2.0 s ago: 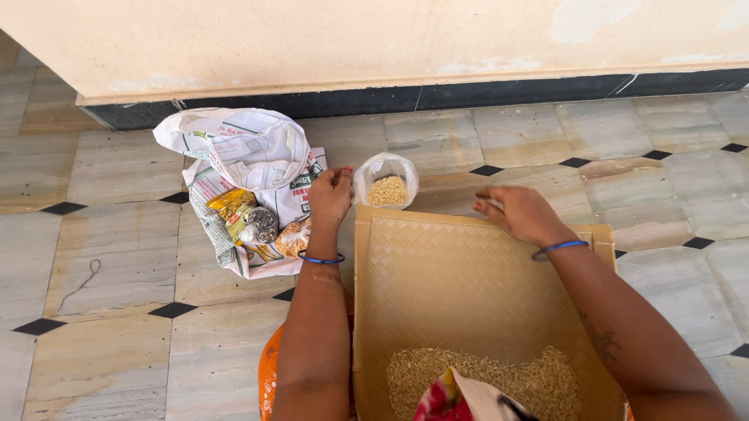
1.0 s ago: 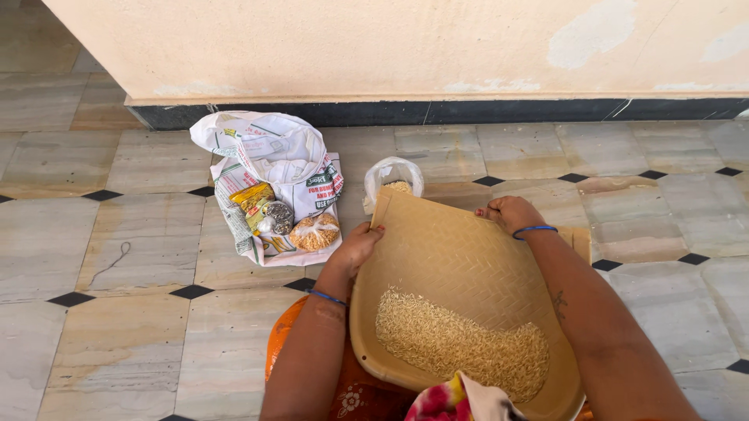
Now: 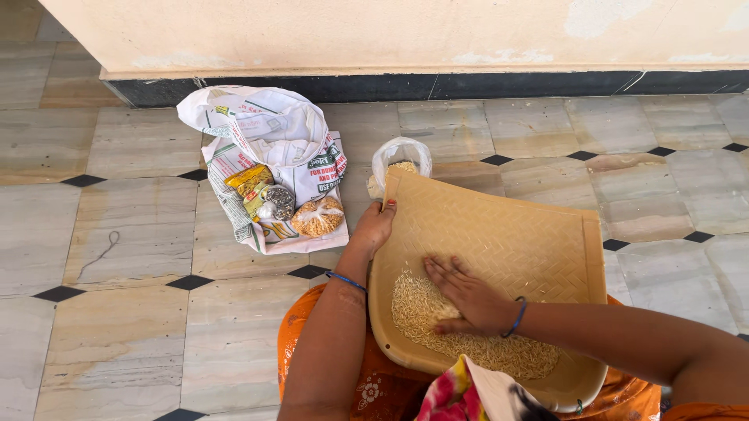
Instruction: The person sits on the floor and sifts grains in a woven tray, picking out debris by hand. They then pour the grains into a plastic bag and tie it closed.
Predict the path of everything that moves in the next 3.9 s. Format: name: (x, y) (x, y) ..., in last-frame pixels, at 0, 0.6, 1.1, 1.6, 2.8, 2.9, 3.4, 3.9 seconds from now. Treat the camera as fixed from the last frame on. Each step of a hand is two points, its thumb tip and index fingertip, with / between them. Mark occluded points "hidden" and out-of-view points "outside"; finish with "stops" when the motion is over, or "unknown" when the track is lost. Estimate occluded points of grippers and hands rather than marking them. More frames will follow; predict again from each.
tan woven winnowing tray: (489, 284) (491, 270) (470, 275) stops
pile of pale grains: (451, 327) (452, 309) (451, 315) (477, 319) stops
left hand: (391, 202)/(387, 209) (385, 198)/(384, 203) (374, 205)/(374, 210) (418, 206)/(378, 171) (496, 230)/(465, 220) (444, 217)/(418, 211) (392, 160)/(406, 150) (429, 138)/(447, 125)
right hand: (435, 330)/(430, 263) (414, 250)/(410, 232) (471, 234)/(465, 226) (487, 192)/(482, 187) (506, 179)/(525, 154) (493, 199)/(505, 171) (472, 255)/(429, 236) (474, 272)/(421, 241)

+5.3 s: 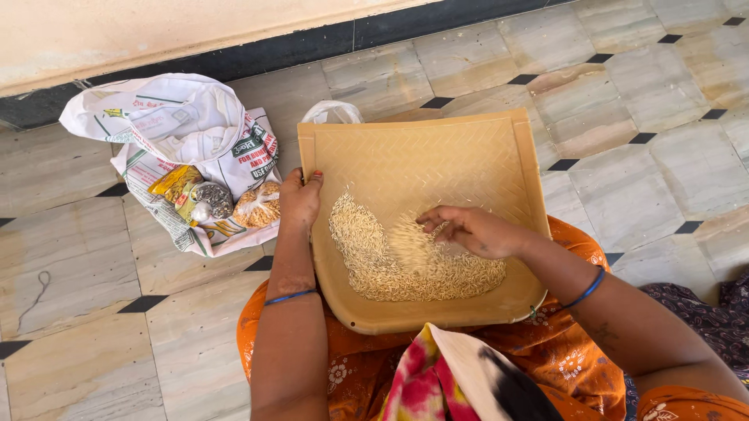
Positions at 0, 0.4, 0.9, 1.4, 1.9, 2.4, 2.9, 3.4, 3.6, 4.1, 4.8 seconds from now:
tan woven winnowing tray: (426, 222) (428, 221) (432, 220) (432, 223) (434, 228) (442, 225) (438, 221) stops
pile of pale grains: (404, 263) (395, 252) (388, 244) (390, 233) (391, 243) (354, 243) (352, 226) (355, 216) (355, 213) (354, 211) (355, 218)
right hand: (459, 238)/(429, 226) (470, 279)/(453, 284) (423, 290)/(406, 297) (387, 278)/(347, 269) (453, 258)/(483, 203) (348, 223)/(365, 183) (334, 170)/(334, 139) (361, 185)/(366, 144) (353, 172)/(357, 141) (335, 146)/(335, 124) (338, 173)/(362, 138)

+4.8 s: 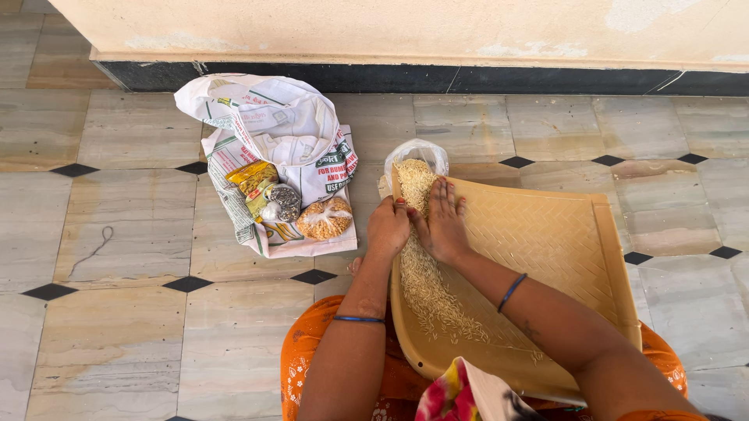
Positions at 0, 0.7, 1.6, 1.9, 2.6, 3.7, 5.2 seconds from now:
right hand: (412, 209)/(442, 180) (426, 194)/(404, 177) (413, 206)/(409, 166) (424, 228)/(446, 189) (442, 215)/(416, 196) (452, 197)/(444, 200) (445, 168)/(447, 163)

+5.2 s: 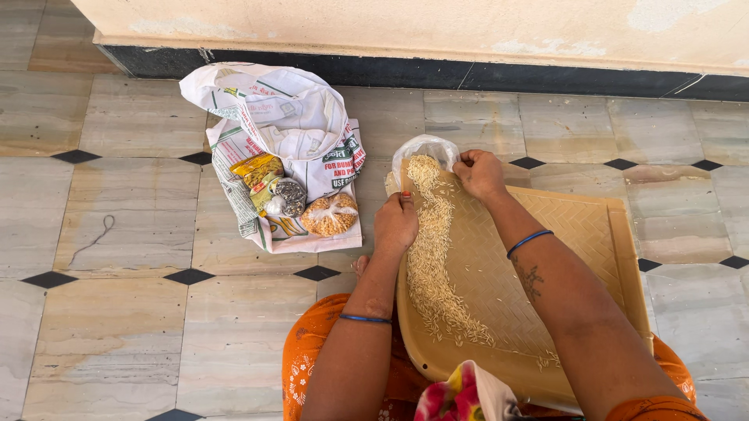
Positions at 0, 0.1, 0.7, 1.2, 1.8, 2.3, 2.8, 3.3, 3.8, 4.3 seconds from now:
right hand: (456, 166)/(459, 160) (457, 163)/(462, 163) (446, 168)/(453, 157) (450, 167)/(457, 162) (428, 209)/(434, 179) (436, 201)/(420, 186) (424, 193)/(411, 167) (449, 261)/(423, 258) (445, 243)/(465, 208) (416, 198)/(441, 167)

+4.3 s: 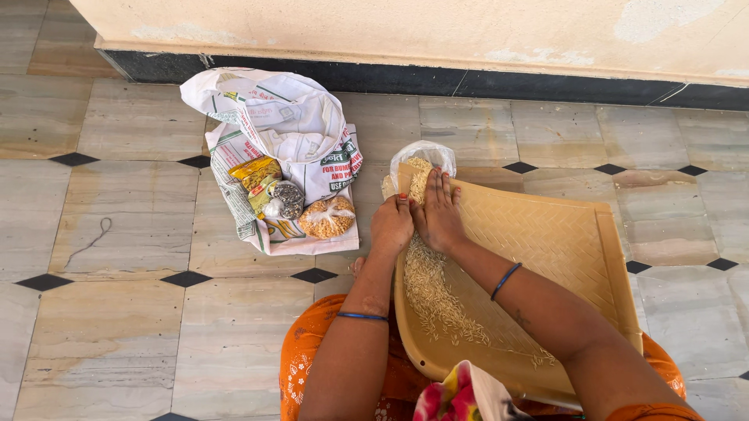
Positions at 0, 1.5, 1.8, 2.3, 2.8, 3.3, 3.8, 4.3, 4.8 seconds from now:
right hand: (412, 200)/(437, 170) (458, 230)/(445, 205) (434, 223)/(460, 192) (459, 176)/(461, 165) (443, 169)/(449, 172) (456, 172)/(463, 163) (412, 203)/(437, 173) (443, 240)/(420, 220) (428, 205)/(415, 181)

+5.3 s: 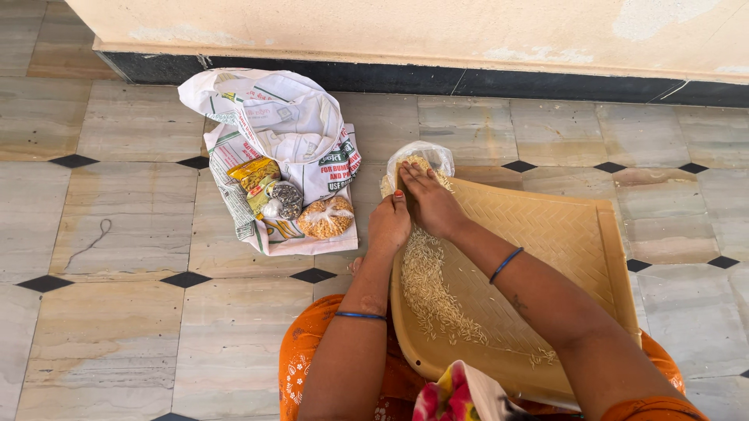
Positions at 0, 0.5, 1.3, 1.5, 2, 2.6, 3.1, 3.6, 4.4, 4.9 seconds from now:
right hand: (413, 197)/(405, 167) (423, 210)/(452, 179) (450, 171)/(451, 167) (446, 169)/(449, 172) (440, 168)/(449, 173) (444, 170)/(447, 164) (466, 179)/(459, 171) (431, 195)/(418, 191) (434, 176)/(419, 157) (433, 236)/(410, 236)

